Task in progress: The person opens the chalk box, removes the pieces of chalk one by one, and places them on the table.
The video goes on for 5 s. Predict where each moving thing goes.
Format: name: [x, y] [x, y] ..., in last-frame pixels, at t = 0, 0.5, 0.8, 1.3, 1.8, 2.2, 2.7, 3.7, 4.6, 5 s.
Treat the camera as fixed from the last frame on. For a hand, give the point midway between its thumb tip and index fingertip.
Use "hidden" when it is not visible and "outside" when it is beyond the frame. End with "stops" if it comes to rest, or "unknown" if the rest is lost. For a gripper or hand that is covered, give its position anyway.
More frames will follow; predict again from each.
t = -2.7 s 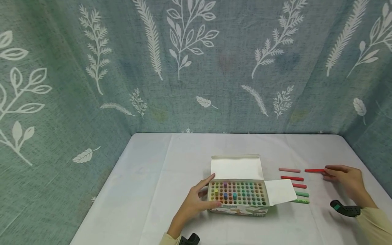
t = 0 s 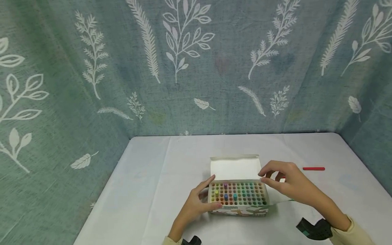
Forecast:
teal chalk stick: [235, 197] [235, 197] [235, 197] [236, 196] [236, 196] [237, 194] [237, 195] [250, 186] [274, 176] [285, 174]
right hand: [252, 179] [230, 193] [223, 198] [224, 198] [225, 197] [226, 195] [227, 190] [248, 182] [276, 172] [287, 169]

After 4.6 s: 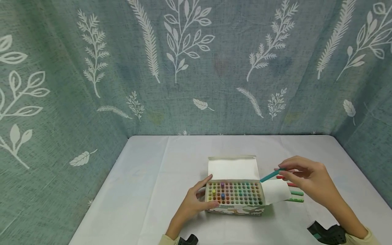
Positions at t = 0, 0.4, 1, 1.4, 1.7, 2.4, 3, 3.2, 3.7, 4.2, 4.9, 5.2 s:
teal chalk stick: [270, 176] [280, 173] [294, 171] [302, 172] [305, 173] [311, 173] [314, 176] [314, 178] stops
right hand: [273, 171] [283, 168] [298, 165] [305, 167] [308, 167] [314, 169] [316, 173] [317, 174] [315, 176] [319, 177] [319, 175] [316, 170]

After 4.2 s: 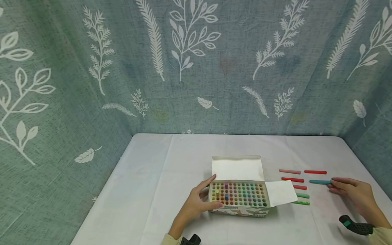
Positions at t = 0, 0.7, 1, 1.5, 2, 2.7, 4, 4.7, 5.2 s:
right hand: [326, 180] [327, 177] [323, 172] [308, 166] [296, 167] [279, 172] [232, 181] [218, 185] [216, 186]

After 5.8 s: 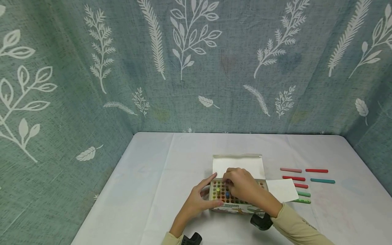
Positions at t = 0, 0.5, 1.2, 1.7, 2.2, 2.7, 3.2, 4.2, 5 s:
purple chalk stick: [228, 183] [228, 183] [231, 180] [236, 176] [243, 175] [254, 173] [266, 171] [292, 171] [309, 175]
right hand: [217, 182] [218, 181] [222, 177] [231, 172] [241, 171] [253, 169] [267, 167] [297, 168] [315, 170]

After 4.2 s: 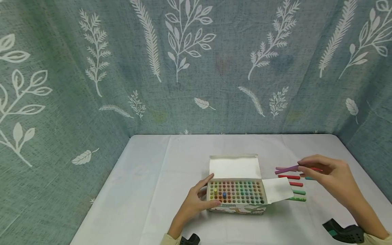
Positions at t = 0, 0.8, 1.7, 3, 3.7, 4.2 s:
purple chalk stick: [287, 169] [301, 173] [312, 177] [319, 183] [317, 184] [320, 186]
right hand: [291, 166] [308, 168] [318, 173] [323, 182] stops

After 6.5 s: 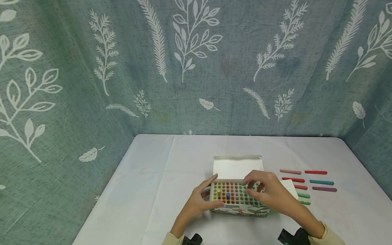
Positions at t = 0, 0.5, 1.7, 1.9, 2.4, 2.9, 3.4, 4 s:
dark blue chalk stick: [228, 196] [228, 196] [229, 195] [229, 195] [229, 195] [232, 191] [243, 184] [259, 180]
right hand: [235, 189] [221, 193] [219, 198] [218, 198] [218, 195] [224, 186] [240, 179] [259, 175]

